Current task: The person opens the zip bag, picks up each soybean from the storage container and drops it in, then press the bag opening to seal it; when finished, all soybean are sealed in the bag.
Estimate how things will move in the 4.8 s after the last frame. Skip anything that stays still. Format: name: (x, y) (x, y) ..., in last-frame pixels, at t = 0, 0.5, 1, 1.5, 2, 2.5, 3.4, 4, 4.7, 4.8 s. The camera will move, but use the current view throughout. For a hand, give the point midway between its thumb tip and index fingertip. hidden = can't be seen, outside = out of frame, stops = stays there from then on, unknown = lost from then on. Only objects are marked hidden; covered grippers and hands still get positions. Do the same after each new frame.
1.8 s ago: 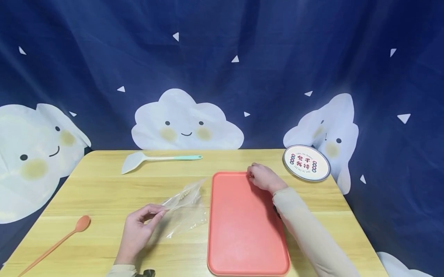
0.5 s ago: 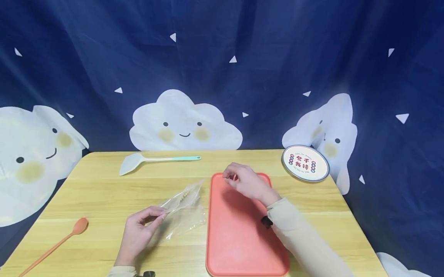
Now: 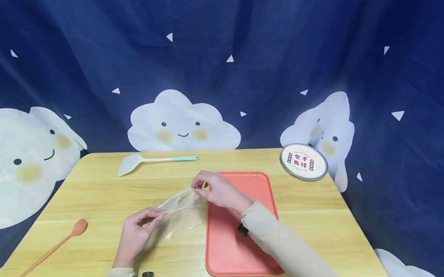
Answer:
small soybean: (194, 189) (184, 199) hidden hidden hidden hidden hidden hidden hidden hidden
small soybean: hidden hidden hidden hidden hidden (253, 175) (240, 174) (205, 181) (186, 194) hidden
right hand: (192, 191) (182, 200) (216, 178) (251, 171) (253, 175) (254, 177) (238, 175) (203, 183) (185, 194) (188, 192)

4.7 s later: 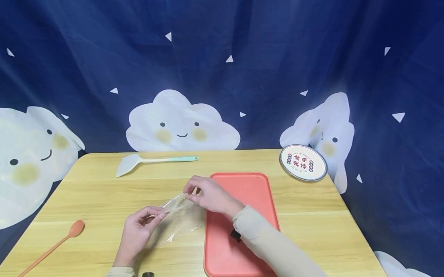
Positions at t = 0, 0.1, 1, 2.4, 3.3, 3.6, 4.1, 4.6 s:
small soybean: hidden hidden hidden (256, 177) (234, 174) (215, 182) (188, 194) hidden
right hand: (184, 196) (187, 193) (249, 173) (257, 180) (232, 175) (213, 183) (187, 196) (195, 190)

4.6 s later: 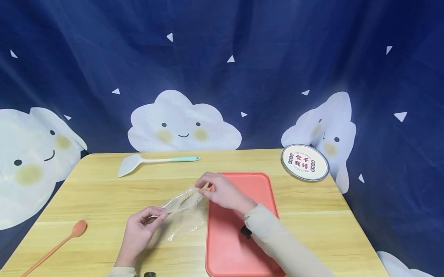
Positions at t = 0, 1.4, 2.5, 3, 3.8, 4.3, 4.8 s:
clear plastic zip bag: (185, 213) (185, 212) (185, 213) (185, 212) (184, 216) (182, 215) (176, 221)
small soybean: hidden (254, 175) (241, 174) (206, 184) (185, 197) hidden hidden
left hand: (163, 218) (164, 217) (164, 217) (163, 217) (162, 217) (157, 215) (150, 210)
right hand: (196, 190) (254, 177) (239, 175) (204, 186) (183, 197) (202, 183) (198, 182)

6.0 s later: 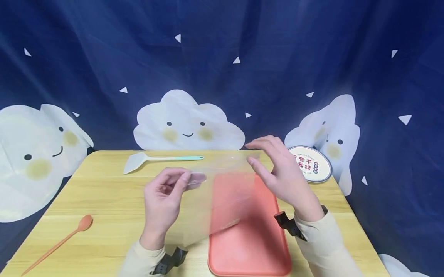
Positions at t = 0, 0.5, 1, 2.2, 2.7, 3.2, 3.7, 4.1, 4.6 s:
clear plastic zip bag: (217, 196) (226, 208) (225, 210) (220, 204) (218, 203) (218, 204) (204, 201) (175, 216) (177, 210)
left hand: (188, 175) (213, 179) (217, 180) (187, 176) (179, 175) (178, 174) (156, 176) (139, 170) (150, 172)
right hand: (244, 154) (222, 180) (221, 182) (245, 178) (260, 180) (261, 183) (249, 185) (214, 182) (203, 176)

